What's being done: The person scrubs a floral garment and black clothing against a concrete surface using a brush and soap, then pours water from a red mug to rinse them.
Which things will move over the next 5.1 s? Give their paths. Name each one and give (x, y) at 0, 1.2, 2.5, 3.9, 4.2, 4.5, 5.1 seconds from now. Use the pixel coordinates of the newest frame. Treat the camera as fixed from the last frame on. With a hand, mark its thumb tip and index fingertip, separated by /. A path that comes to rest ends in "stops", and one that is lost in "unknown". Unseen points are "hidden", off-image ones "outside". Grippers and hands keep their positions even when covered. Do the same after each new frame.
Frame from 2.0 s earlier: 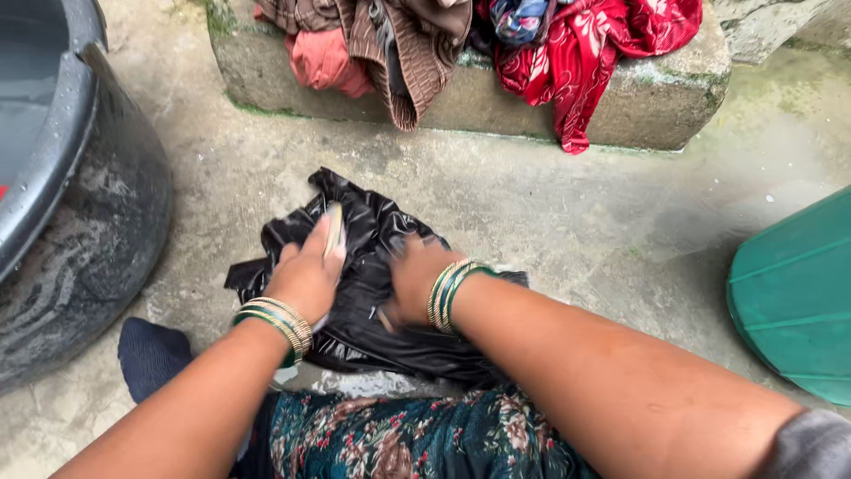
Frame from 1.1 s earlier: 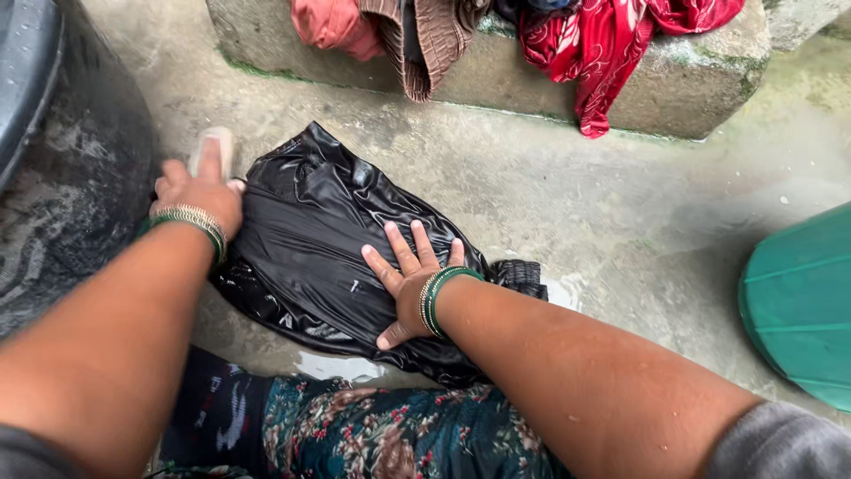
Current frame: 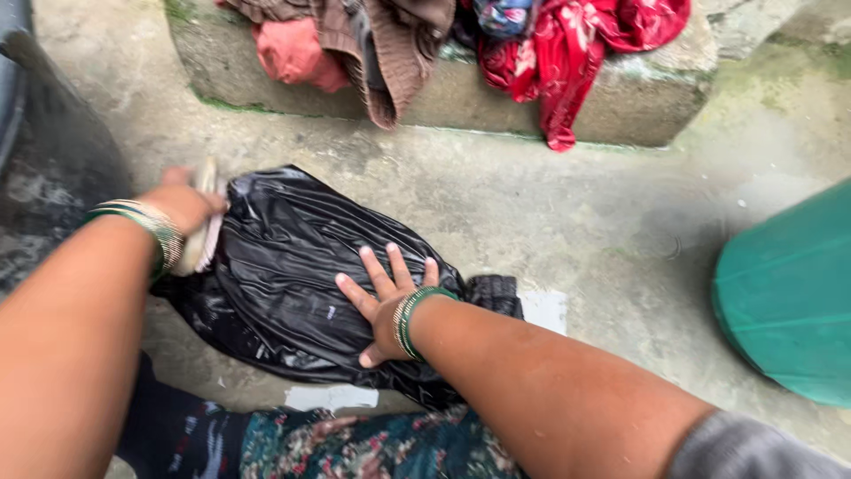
wet black garment: (326, 286) (344, 280) (302, 249) (319, 246) (301, 223) (313, 240) (319, 251)
cream scrub brush: (202, 220) (175, 124) (188, 197) (251, 190) (394, 244) (212, 158) (295, 173)
left hand: (229, 204)/(202, 173) (178, 88)/(109, 73) (241, 222)/(216, 189) (289, 227)/(269, 200) (381, 281)/(405, 238) (246, 194)/(224, 184) (323, 218)/(298, 186)
right hand: (365, 367)/(340, 278) (387, 263)/(408, 201) (370, 394)/(358, 272) (390, 395)/(351, 271) (395, 395)/(368, 264) (392, 400)/(353, 282) (387, 393)/(347, 276)

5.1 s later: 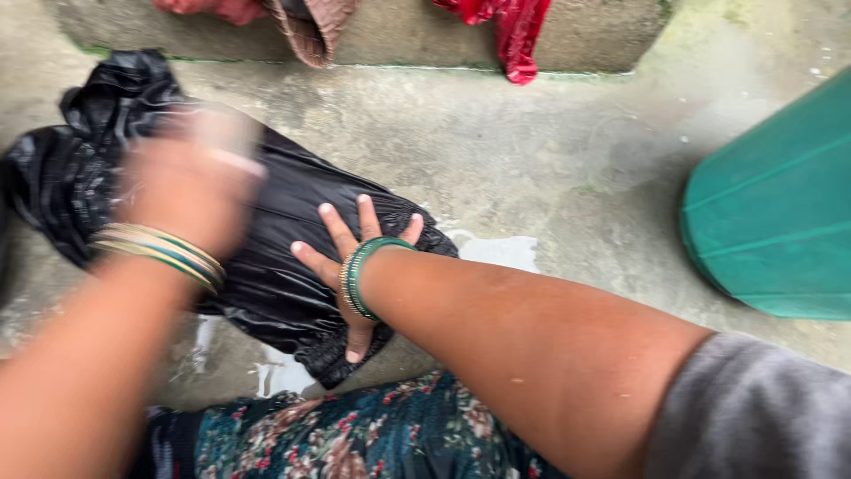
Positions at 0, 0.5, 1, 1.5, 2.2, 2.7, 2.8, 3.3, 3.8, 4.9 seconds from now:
wet black garment: (259, 226) (251, 227) (248, 224) (255, 228) (251, 209) (254, 241) (279, 248) (285, 249) (271, 240) (276, 220)
cream scrub brush: (219, 140) (218, 143) (188, 128) (232, 136) (203, 183) (293, 213) (167, 173) (147, 169) (113, 140) (125, 236)
left hand: (261, 189)/(225, 155) (235, 166)/(200, 144) (219, 168)/(173, 131) (259, 158)/(215, 134) (241, 216)/(193, 163) (291, 251)/(265, 209) (190, 205)/(150, 178) (192, 191)/(139, 173) (169, 166)/(114, 138) (150, 197)/(115, 212)
right hand: (354, 369)/(297, 251) (354, 373)/(298, 254) (354, 370)/(293, 249) (357, 372)/(298, 253) (342, 252)/(326, 233) (311, 338)/(292, 235) (301, 335)/(289, 231) (310, 339)/(289, 233) (317, 341)/(289, 231) (280, 259)/(286, 238)

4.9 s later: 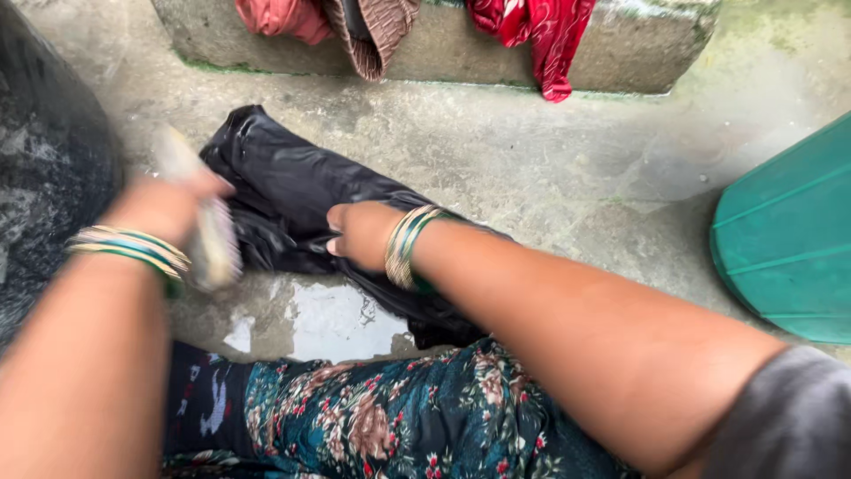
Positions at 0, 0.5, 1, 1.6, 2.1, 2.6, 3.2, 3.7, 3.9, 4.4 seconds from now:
wet black garment: (326, 213) (363, 193) (358, 192) (332, 164) (337, 178) (319, 271) (334, 279) (317, 275) (302, 257) (298, 257)
cream scrub brush: (202, 220) (311, 140) (253, 140) (375, 174) (267, 159) (282, 201) (344, 218) (301, 202) (180, 164) (217, 172)
left hand: (225, 188)/(195, 200) (313, 179)/(291, 144) (279, 161)/(260, 135) (359, 247)/(343, 206) (269, 167)/(242, 126) (288, 222)/(273, 183) (328, 235)/(321, 198) (305, 227)/(271, 214) (226, 172)/(185, 143) (238, 166)/(207, 132)
right hand: (326, 247)/(332, 230) (359, 287)/(379, 190) (393, 340)/(358, 228) (395, 337)/(347, 227) (400, 326)/(343, 229) (320, 314)/(307, 206) (354, 347)/(324, 256) (354, 349)/(321, 266) (344, 339)/(308, 235) (340, 322)/(317, 238)

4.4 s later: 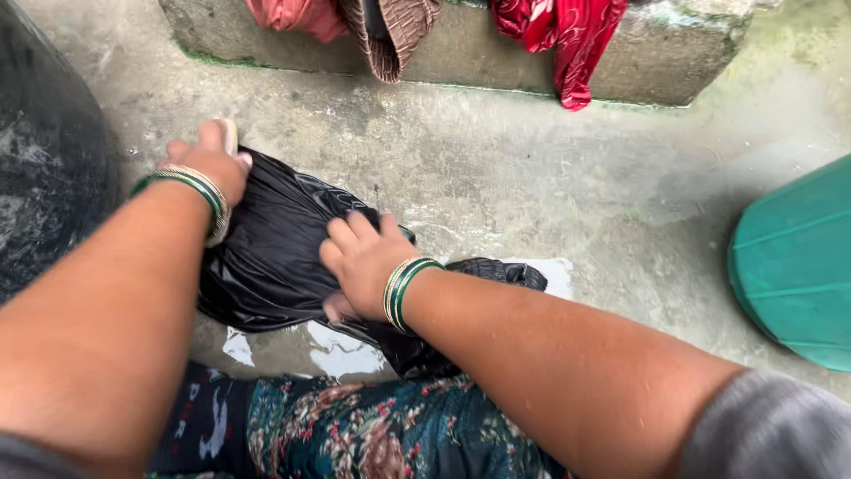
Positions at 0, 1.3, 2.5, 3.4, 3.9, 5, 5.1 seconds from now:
wet black garment: (306, 259) (284, 178) (300, 231) (297, 260) (314, 257) (300, 256) (270, 237)
cream scrub brush: (223, 166) (192, 220) (193, 136) (281, 210) (211, 163) (240, 168) (353, 233)
left hand: (246, 161)/(214, 123) (183, 189)/(138, 157) (231, 151)/(195, 114) (299, 221)/(281, 178) (238, 185)/(200, 148) (263, 207)/(237, 173) (324, 245)/(316, 207)
right hand: (348, 331)/(326, 241) (431, 217)/(438, 211) (370, 364)/(333, 238) (318, 272)/(305, 195) (383, 327)/(342, 259) (373, 370)/(320, 251) (374, 368)/(327, 259)

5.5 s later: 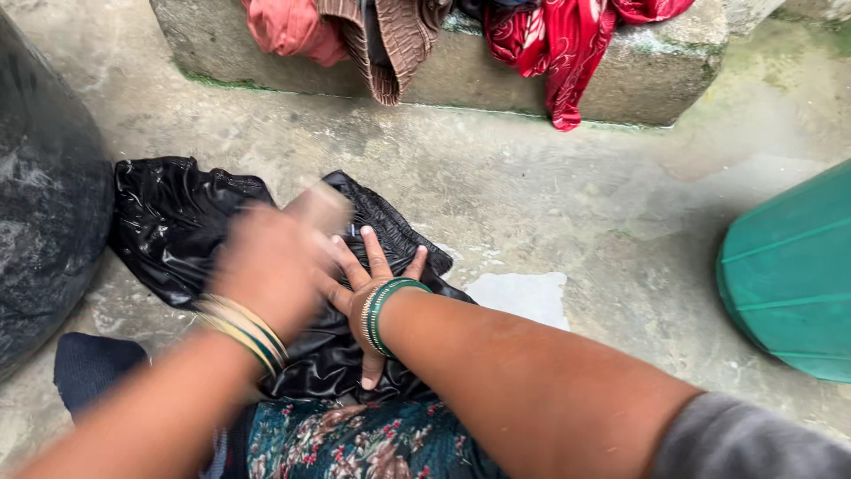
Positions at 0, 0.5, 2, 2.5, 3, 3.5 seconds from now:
wet black garment: (266, 266) (266, 262) (256, 288) (262, 270) (281, 280) (280, 269)
cream scrub brush: (319, 216) (360, 252) (328, 204) (342, 216) (382, 239) (381, 230)
left hand: (331, 264)/(314, 234) (332, 269)/(313, 251) (335, 247)/(307, 180) (354, 252)/(329, 205) (361, 208)/(327, 209) (378, 246)/(373, 218)
right hand: (374, 394)/(314, 283) (371, 386)/(323, 289) (332, 315)/(323, 264) (348, 276)/(368, 200) (374, 281)/(388, 194) (370, 291)/(379, 203)

